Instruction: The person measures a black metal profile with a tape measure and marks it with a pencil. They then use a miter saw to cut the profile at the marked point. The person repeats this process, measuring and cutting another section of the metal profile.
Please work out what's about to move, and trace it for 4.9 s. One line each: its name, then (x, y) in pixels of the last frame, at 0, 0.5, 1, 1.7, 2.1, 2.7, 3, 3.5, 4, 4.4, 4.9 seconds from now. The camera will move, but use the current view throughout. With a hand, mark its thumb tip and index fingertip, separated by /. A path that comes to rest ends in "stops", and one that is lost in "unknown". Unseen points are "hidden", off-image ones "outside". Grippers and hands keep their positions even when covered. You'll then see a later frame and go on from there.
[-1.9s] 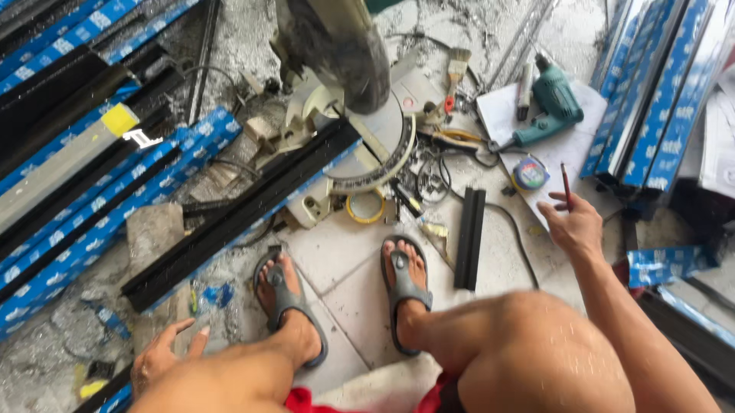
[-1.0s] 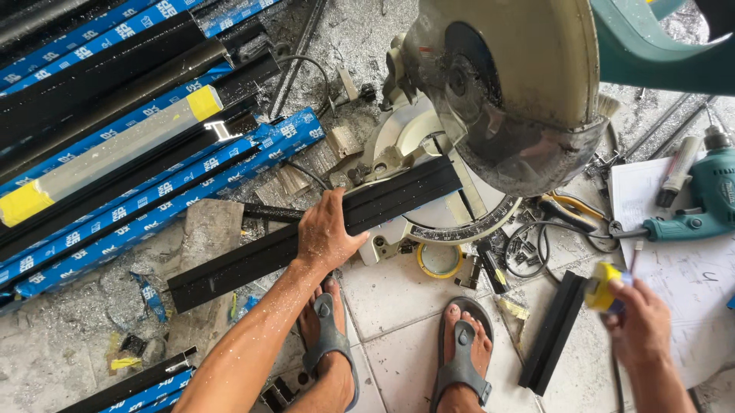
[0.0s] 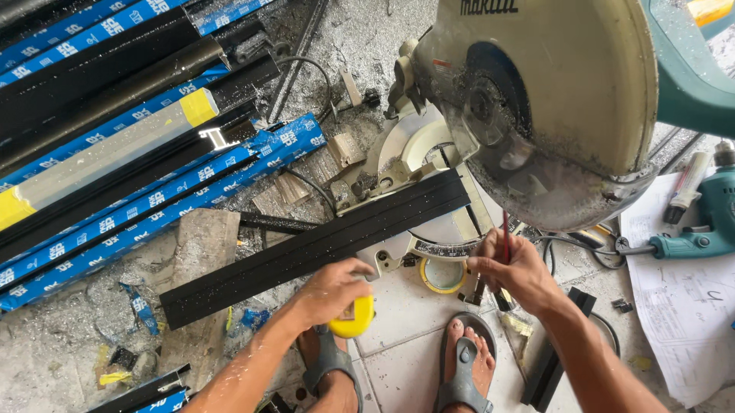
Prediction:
long black metal profile: (316, 248) (316, 248) (316, 248) (312, 256) (302, 261) (292, 263) stops
yellow tape measure: (351, 313) (378, 320) (333, 301) (317, 292) (299, 298) (286, 302) stops
red pencil: (505, 241) (437, 264) hidden hidden (501, 215) (485, 263) (446, 242) (439, 272) (447, 245) (448, 236) (446, 237)
left hand: (372, 291)/(373, 273) (397, 294)/(399, 268) (364, 264)/(354, 277) (321, 251)/(323, 237) (308, 256)/(314, 241) (298, 259)/(306, 243) stops
right hand: (468, 264)/(478, 258) (416, 314)/(409, 286) (485, 208)/(486, 208) (453, 196)/(456, 182) (494, 209)/(479, 202) (458, 242)/(456, 268) (426, 239)/(413, 237) (465, 267)/(443, 245) (425, 226)/(414, 213) (423, 228)/(415, 221) (422, 228)/(416, 223)

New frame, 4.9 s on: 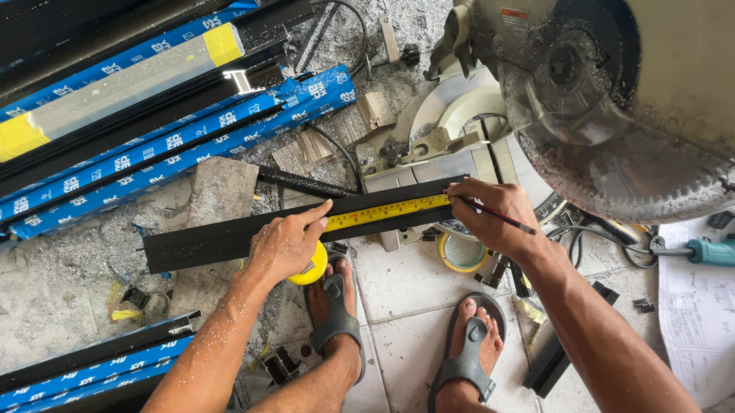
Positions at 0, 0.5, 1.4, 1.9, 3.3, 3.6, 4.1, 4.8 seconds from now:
long black metal profile: (310, 225) (311, 224) (310, 225) (313, 232) (355, 219) stops
yellow tape measure: (307, 263) (306, 262) (307, 278) (474, 316) outside stops
red pencil: (494, 215) (498, 218) (551, 313) (540, 350) outside stops
Makita miter saw with teal handle: (614, 85) (614, 85) (614, 85) (614, 85) (613, 39) (617, 52) (605, 137) (596, 147)
left hand: (319, 219)/(326, 206) (319, 218)/(327, 204) (331, 241)/(340, 213) (458, 279)/(447, 248) (403, 221)/(399, 177) (404, 219)/(397, 175) (398, 225)/(395, 179) (398, 219)/(398, 180)
right hand: (456, 202)/(450, 197) (456, 205)/(451, 202) (512, 236)/(492, 226) (478, 313)/(471, 291) outside outside outside outside

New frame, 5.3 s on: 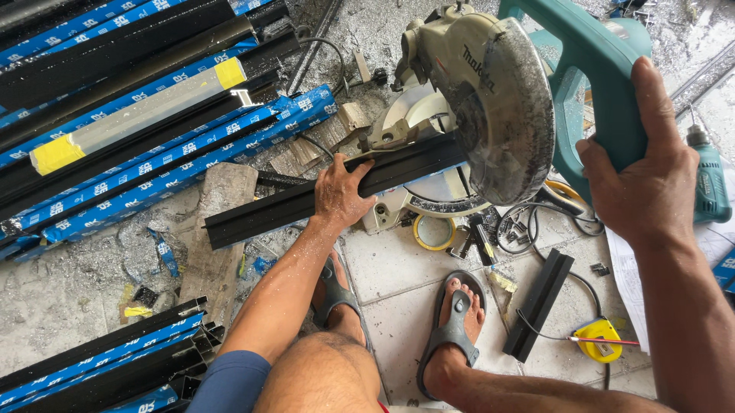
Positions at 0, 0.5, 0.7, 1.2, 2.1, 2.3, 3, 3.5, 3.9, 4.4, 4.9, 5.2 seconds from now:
left hand: (376, 197)/(372, 161) (377, 198)/(372, 161) (377, 198)/(373, 162) (377, 198)/(372, 162) (377, 199)/(371, 163) (377, 199)/(371, 164) (378, 199)/(372, 165) (378, 199)/(371, 165) (377, 199)/(372, 164) (364, 202)/(360, 167) stops
right hand: (589, 147)/(644, 64) (589, 149)/(645, 68) (588, 151)/(644, 71) (587, 152)/(643, 72) (585, 158)/(640, 86) (583, 160)/(638, 90) (581, 163)/(635, 96) (580, 164)/(634, 97) (599, 128)/(657, 25) (597, 132)/(653, 33) (590, 145)/(647, 61) (588, 151)/(644, 69)

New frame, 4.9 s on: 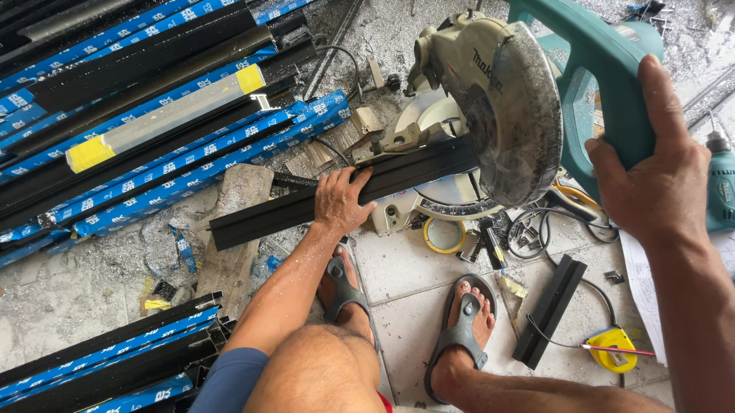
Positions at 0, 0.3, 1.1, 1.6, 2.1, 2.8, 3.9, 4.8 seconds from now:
long black metal profile: (345, 193) (345, 193) (344, 194) (344, 193) (346, 193) (339, 197) (344, 217) (357, 218)
Makita miter saw with teal handle: (509, 108) (508, 109) (505, 115) (505, 116) (522, 85) (516, 42) stops
pliers with yellow and black handles: (574, 201) (574, 201) (574, 201) (574, 201) (574, 201) (572, 169) (502, 241) (515, 241)
left hand: (375, 204)/(370, 169) (375, 205)/(370, 169) (375, 205)/(370, 170) (375, 205)/(370, 170) (376, 203)/(372, 168) (370, 204)/(348, 172) (383, 222)/(358, 205) (384, 233)/(371, 231)
right hand: (598, 144)/(653, 60) (595, 149)/(650, 67) (590, 160)/(643, 92) (588, 162)/(642, 96) (625, 76)/outside (566, 175)/(573, 160) (492, 259)/(501, 261) (505, 249)/(511, 253)

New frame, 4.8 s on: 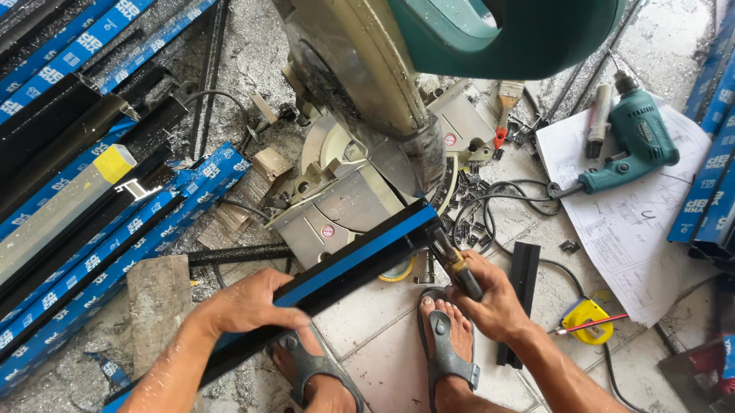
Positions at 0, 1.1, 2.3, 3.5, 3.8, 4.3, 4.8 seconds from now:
long black metal profile: (276, 307) (294, 301) (290, 299) (293, 298) (280, 294) (241, 294) (246, 285)
pliers with yellow and black handles: (457, 266) (475, 252) (451, 268) (455, 267) (493, 244) (546, 241) (548, 252)
left hand: (312, 314)/(298, 313) (335, 306)/(332, 282) (335, 296)/(317, 286) (332, 305)/(315, 289) (302, 275)/(301, 281) (298, 246)/(293, 265) (281, 245)/(272, 262)
right hand: (447, 287)/(455, 289) (461, 278)/(468, 281) (439, 293)/(451, 300) (446, 295)/(459, 296) (478, 271)/(488, 272) (535, 259)/(550, 260) (437, 290)/(430, 256)

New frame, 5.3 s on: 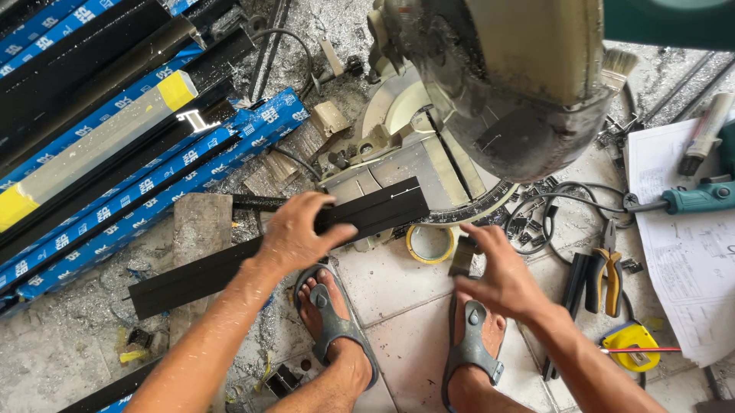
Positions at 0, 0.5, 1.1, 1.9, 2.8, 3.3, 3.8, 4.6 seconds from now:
long black metal profile: (281, 248) (280, 249) (286, 248) (298, 249) (283, 248) (279, 248) stops
red pencil: (641, 350) (641, 350) (641, 350) (649, 348) (593, 320) (436, 290) (420, 267) (425, 263)
small black profile offcut: (465, 257) (445, 205) (412, 205) (421, 206) (408, 207) stops
left hand: (354, 226)/(335, 200) (381, 245)/(370, 186) (421, 227)/(401, 169) (428, 227)/(411, 183) (419, 227)/(405, 183) (416, 231)/(406, 182) (402, 229)/(404, 184) (408, 232)/(405, 184)
right hand: (459, 283)/(463, 225) (448, 234)/(437, 174) (434, 222)/(412, 170) (686, 346)/(691, 344) (551, 314)/(541, 304) (417, 268)/(415, 260) (408, 246)/(406, 243) (406, 245)/(404, 244)

